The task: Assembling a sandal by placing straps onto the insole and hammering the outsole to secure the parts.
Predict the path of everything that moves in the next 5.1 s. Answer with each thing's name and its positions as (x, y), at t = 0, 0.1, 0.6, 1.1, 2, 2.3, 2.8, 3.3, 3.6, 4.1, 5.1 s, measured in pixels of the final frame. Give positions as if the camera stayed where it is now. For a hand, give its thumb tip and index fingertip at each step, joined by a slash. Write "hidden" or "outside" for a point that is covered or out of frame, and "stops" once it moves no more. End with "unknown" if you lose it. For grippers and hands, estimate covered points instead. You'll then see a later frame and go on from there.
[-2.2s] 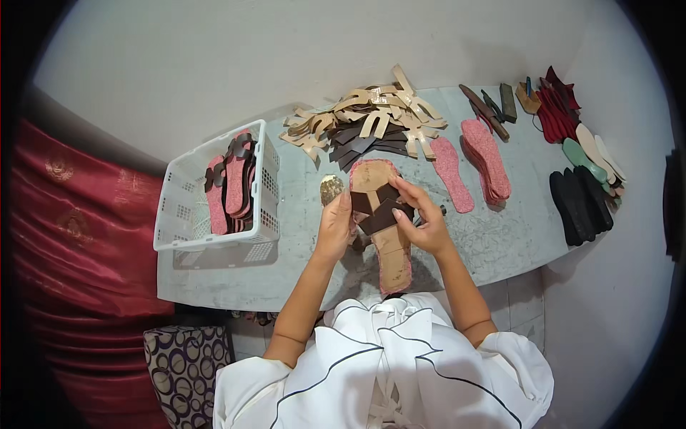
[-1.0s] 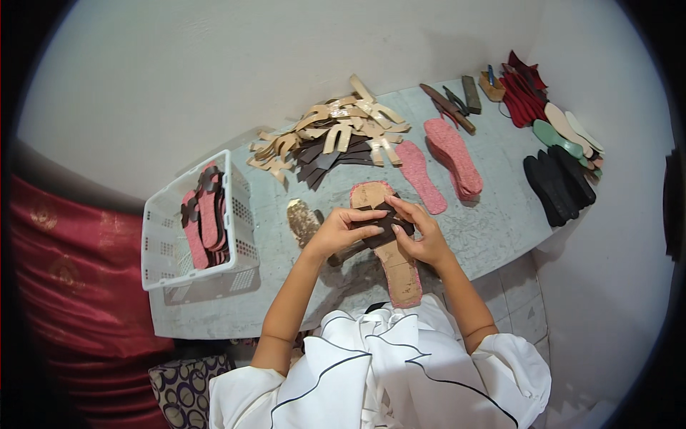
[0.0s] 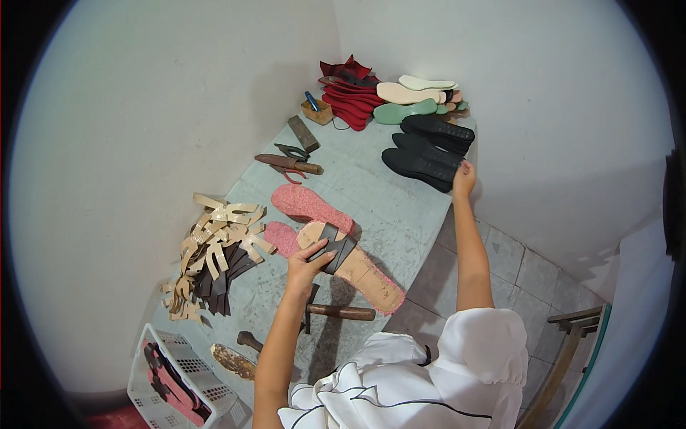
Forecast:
pink insole with brown straps: (349, 264) (355, 262) (358, 259) (351, 256) (275, 325) (256, 348) (256, 365) (256, 371) (253, 376) (242, 367) (252, 375)
black rubber outsole: (438, 128) (438, 128) (438, 128) (423, 126) (261, 294) (245, 323) (249, 341) (251, 346) (254, 346) (277, 345) (271, 348)
left hand: (332, 255)/(328, 241) (336, 252)/(332, 238) (338, 250)/(333, 239) (327, 247)/(323, 235) (239, 317)/(234, 310) (229, 348)/(222, 344) (231, 366)/(222, 362) (230, 371)/(221, 366) (235, 373)/(224, 369) (249, 362)/(243, 355) (237, 362)/(219, 344)
right hand: (457, 166)/(460, 160) (471, 166)/(474, 164) (476, 151)/(473, 158) (450, 117)/(443, 115) (334, 317)/(317, 308) (309, 325)/(308, 323) (302, 340)/(311, 337) (302, 347)/(298, 328) (299, 353)/(285, 319) (292, 363)/(268, 334) (263, 361)/(246, 328)

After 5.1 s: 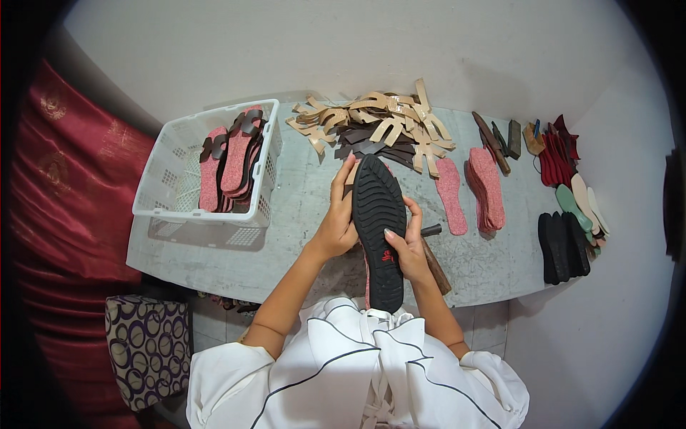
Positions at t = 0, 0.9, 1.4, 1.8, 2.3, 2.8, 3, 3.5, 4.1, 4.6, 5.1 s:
pink insole with brown straps: (358, 231) (360, 263) (352, 239) (337, 227) (336, 226) (336, 226) (336, 225) (330, 219) hidden hidden hidden
black rubber outsole: (381, 230) (378, 230) (367, 213) (349, 202) (345, 198) (347, 198) (349, 199) (346, 202) (347, 209) stops
hammer with wooden handle: (432, 261) (432, 261) (432, 261) (432, 261) (432, 261) (432, 261) (432, 261) (424, 250) (456, 231) (380, 230) (380, 239)
left hand: (367, 209)/(375, 180) (367, 206)/(350, 158) (353, 179)/(353, 162) (327, 167)/(326, 156) (324, 168)/(318, 150) (326, 165)/(325, 151) (329, 166)/(327, 150) (327, 166)/(327, 151) (327, 175)/(326, 161) stops
right hand: (387, 232)/(403, 196) (384, 237)/(400, 188) (375, 210)/(390, 167) (349, 211)/(374, 177) (344, 256)/(370, 214) (342, 260)/(367, 216) (341, 263)/(368, 216) (419, 262)/(436, 248) (449, 238)/(470, 216) (378, 247)/(384, 220) (383, 259)/(385, 229)

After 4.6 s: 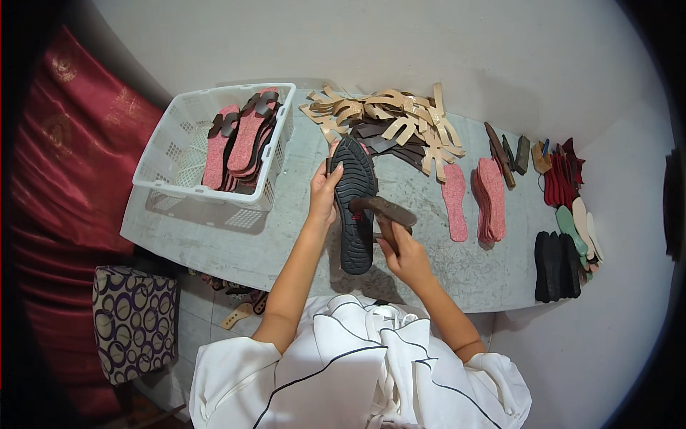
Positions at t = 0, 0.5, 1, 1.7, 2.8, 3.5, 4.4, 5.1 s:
hammer with wooden handle: (387, 227) (389, 236) (376, 226) (382, 226) (367, 197) (368, 185) (388, 197) (381, 201)
left hand: (342, 165)/(345, 155) (337, 165)/(341, 155) (333, 162)/(342, 150) (359, 226)/(329, 185) (358, 220)/(341, 178) (342, 169)/(338, 151) (339, 171)/(332, 153) (356, 165)/(355, 160)
right hand: (381, 244)/(390, 218) (386, 256)/(393, 226) (378, 248)/(385, 219) (383, 247)/(388, 217) (370, 217)/(376, 187) (375, 205)/(381, 177) (384, 216)/(397, 188) (379, 219)/(391, 192)

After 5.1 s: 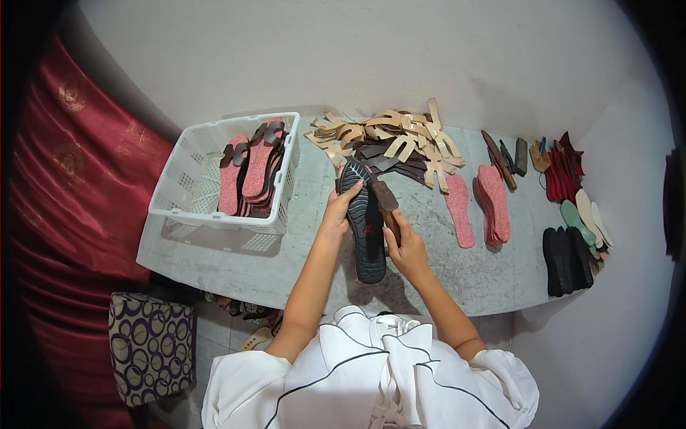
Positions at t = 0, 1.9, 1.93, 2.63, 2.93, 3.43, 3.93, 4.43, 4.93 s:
black rubber outsole: (364, 220) (365, 198) (365, 198) (366, 197) stops
hammer with wooden handle: (388, 214) (398, 263) (400, 265) (400, 285) (400, 272) (392, 267) (405, 262) (396, 223) (395, 219)
left hand: (363, 185)/(361, 180) (363, 164)/(363, 157) (363, 164)/(363, 157) (363, 161)/(363, 155) stops
right hand: (388, 232)/(397, 206) (394, 280)/(401, 265) (393, 280)/(401, 266) (395, 296)/(404, 286) (398, 295)/(406, 283) (390, 287)/(398, 275) (390, 269)/(400, 255) (397, 257)/(405, 241) (395, 246)/(405, 230)

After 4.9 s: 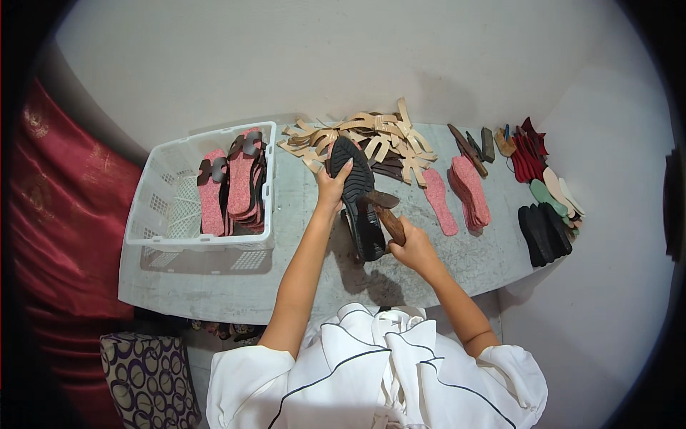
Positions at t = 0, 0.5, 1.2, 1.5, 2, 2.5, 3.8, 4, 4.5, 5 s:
pink insole with brown straps: hidden hidden hidden hidden (380, 223) (370, 199) (379, 204) (381, 204) (339, 160) (298, 179)
black rubber outsole: (358, 197) (357, 201) (358, 199) (359, 202) (354, 195) (354, 196) (355, 201) (357, 203) (353, 208) (316, 218)
hammer with wooden handle: (388, 219) (377, 209) (375, 183) (372, 179) (393, 226) (401, 257) (427, 264) stops
left hand: (351, 163)/(350, 158) (346, 163)/(347, 157) (334, 156)/(337, 149) (334, 156)/(337, 151) (333, 152)/(339, 150) (333, 152)/(337, 149) (333, 157)/(338, 152) (330, 161)/(334, 153) (317, 176)/(316, 168) (282, 202)/(284, 192)
right hand: (392, 244)/(399, 228) (383, 225)/(391, 210) (374, 204)/(383, 190) (376, 202)/(383, 190) (390, 248)/(397, 233) (396, 280)/(403, 263) (428, 284)/(434, 264) (425, 284)/(430, 263) (377, 260)/(391, 220) (346, 259)/(344, 209)

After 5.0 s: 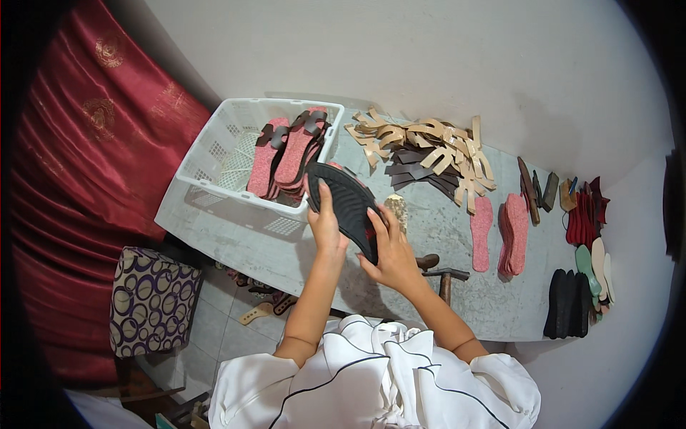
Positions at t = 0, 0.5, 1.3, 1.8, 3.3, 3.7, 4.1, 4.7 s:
pink insole with brown straps: (341, 169) (254, 213) (216, 207) (244, 176) (271, 156) (266, 155) stops
black rubber outsole: (349, 210) (286, 217) (236, 217) hidden hidden hidden hidden hidden
left hand: (323, 185)/(329, 177) (265, 203)/(275, 193) (221, 181)/(243, 163) (234, 143)/(239, 133) (288, 126)/(267, 116) (314, 129)/(297, 108) (408, 185)/(405, 160) (465, 255)/(467, 235)
right hand: (364, 257)/(376, 211) (299, 249)/(294, 192) (238, 249)/(231, 193) (247, 201)/(254, 180) (267, 192)/(276, 175) (323, 191)/(332, 173) (419, 218)/(432, 205) (474, 265)/(483, 262)

